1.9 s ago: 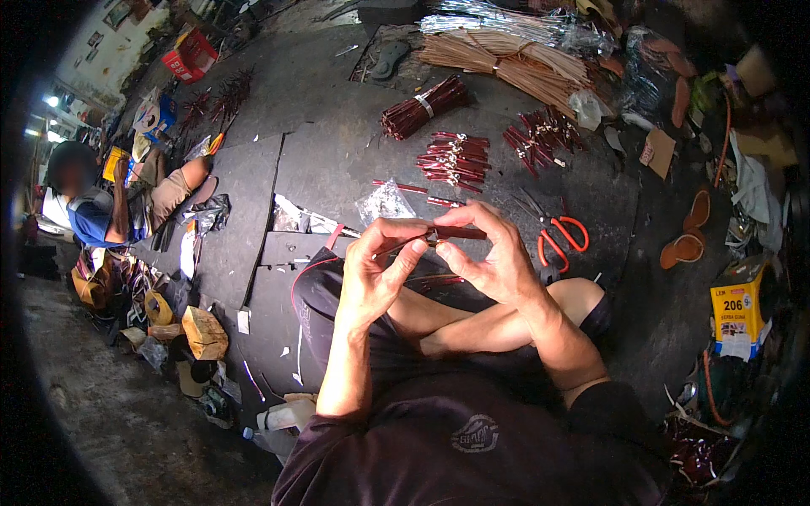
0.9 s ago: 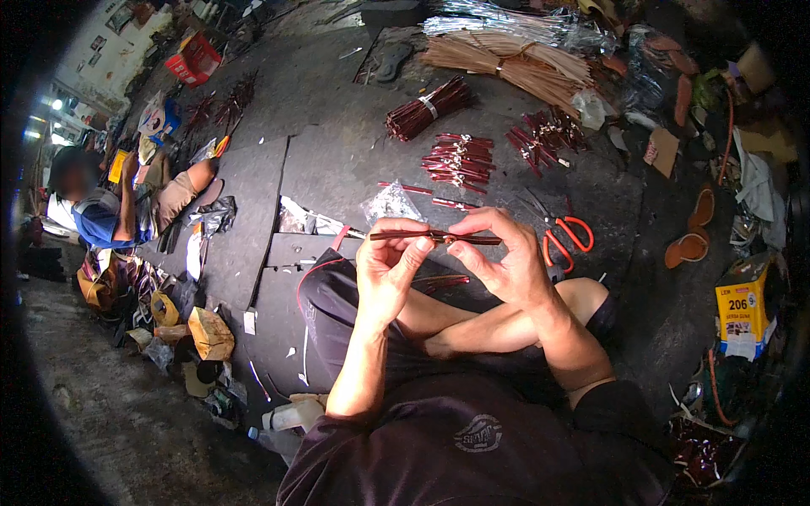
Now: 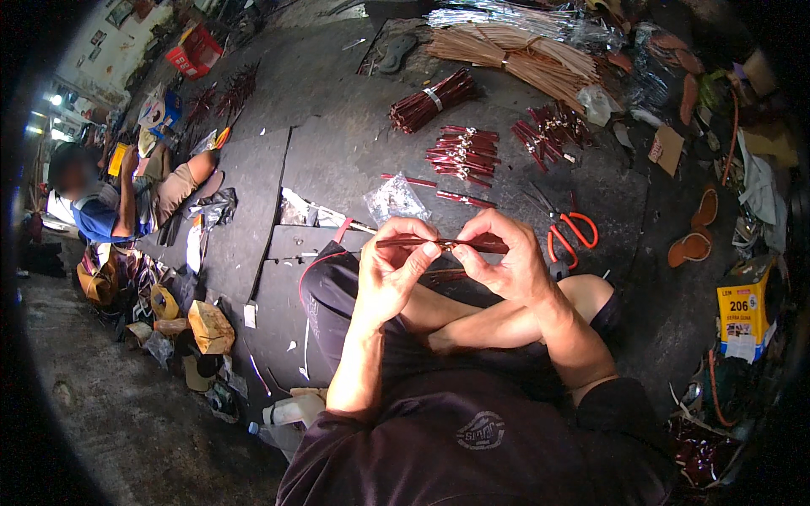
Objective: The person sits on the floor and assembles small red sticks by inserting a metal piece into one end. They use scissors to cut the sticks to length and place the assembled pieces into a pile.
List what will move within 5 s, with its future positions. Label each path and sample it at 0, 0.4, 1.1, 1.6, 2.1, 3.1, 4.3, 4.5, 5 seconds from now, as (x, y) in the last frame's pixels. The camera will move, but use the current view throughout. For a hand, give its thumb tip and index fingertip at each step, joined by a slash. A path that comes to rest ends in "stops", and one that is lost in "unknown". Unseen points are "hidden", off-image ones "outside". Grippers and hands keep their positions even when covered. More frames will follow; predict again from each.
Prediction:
red strip with metal ring: (443, 243) (441, 235) (449, 222) (448, 231) stops
left hand: (436, 251)/(428, 235) (428, 239)/(413, 207) (433, 226)/(403, 191) (433, 233)/(430, 222) (426, 225)/(425, 216) (437, 238)/(436, 225) (445, 241)/(440, 228) (433, 236)/(420, 209) (431, 230)/(425, 218)
right hand: (459, 250)/(465, 239) (461, 244)/(463, 225) (471, 228)/(469, 215) (466, 237)/(465, 220) (474, 231)/(467, 219) (459, 244)/(455, 232) (459, 246)/(462, 230) (461, 239)/(458, 223) (460, 241)/(462, 233)

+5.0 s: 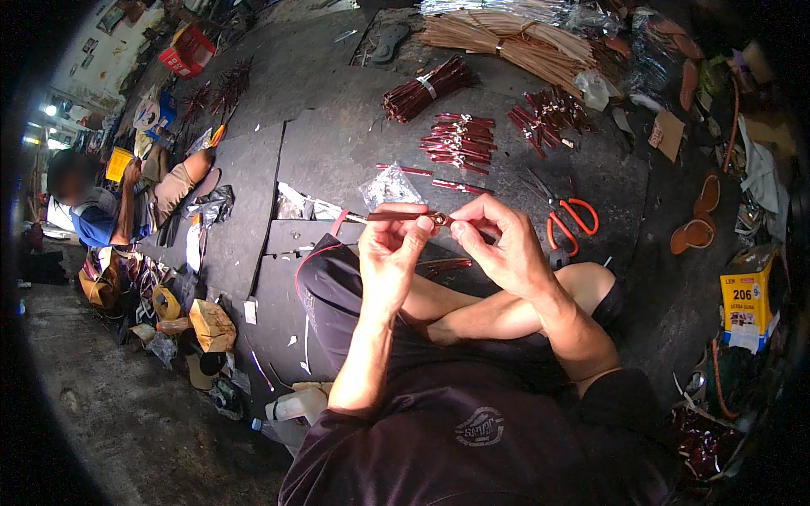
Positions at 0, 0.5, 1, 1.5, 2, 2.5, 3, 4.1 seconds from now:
red strip with metal ring: (439, 219) (436, 217) (429, 199) (422, 200) (436, 106) hidden hidden hidden
plain red strip: (404, 170) (404, 170) (404, 170) (404, 170) (404, 170) (404, 170) (418, 162) (459, 176)
left hand: (425, 219)/(418, 206) (425, 218)/(418, 206) (372, 210)/(381, 198) (371, 204)/(382, 196) (364, 183)/(367, 179) (400, 208)/(397, 207) (406, 212)/(402, 209) (428, 165)/(435, 163)
right hand: (455, 229)/(457, 221) (446, 222)/(445, 216) (483, 196)/(465, 188) (460, 208)/(455, 213) (482, 112)/(475, 112) (442, 171)/(444, 171) (436, 171)/(440, 165) (490, 187)/(487, 185)

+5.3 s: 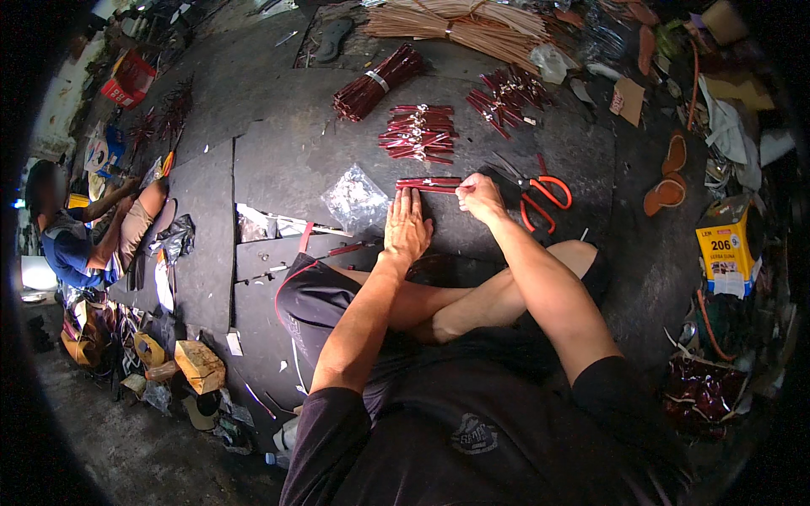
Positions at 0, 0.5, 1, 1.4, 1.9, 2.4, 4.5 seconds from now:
plain red strip: (433, 190) (434, 189) (436, 189) (435, 188) (432, 188) (430, 189) (415, 187)
orange-handled scissors: (530, 187) (530, 187) (530, 189) (537, 182) (474, 198) (448, 219) (418, 175)
right hand: (457, 190)/(459, 191) (533, 186)/(537, 169) (540, 212)/(545, 173) (541, 196)/(552, 185) (482, 207)/(492, 208) (479, 186)/(455, 254) (443, 132)/(469, 216)

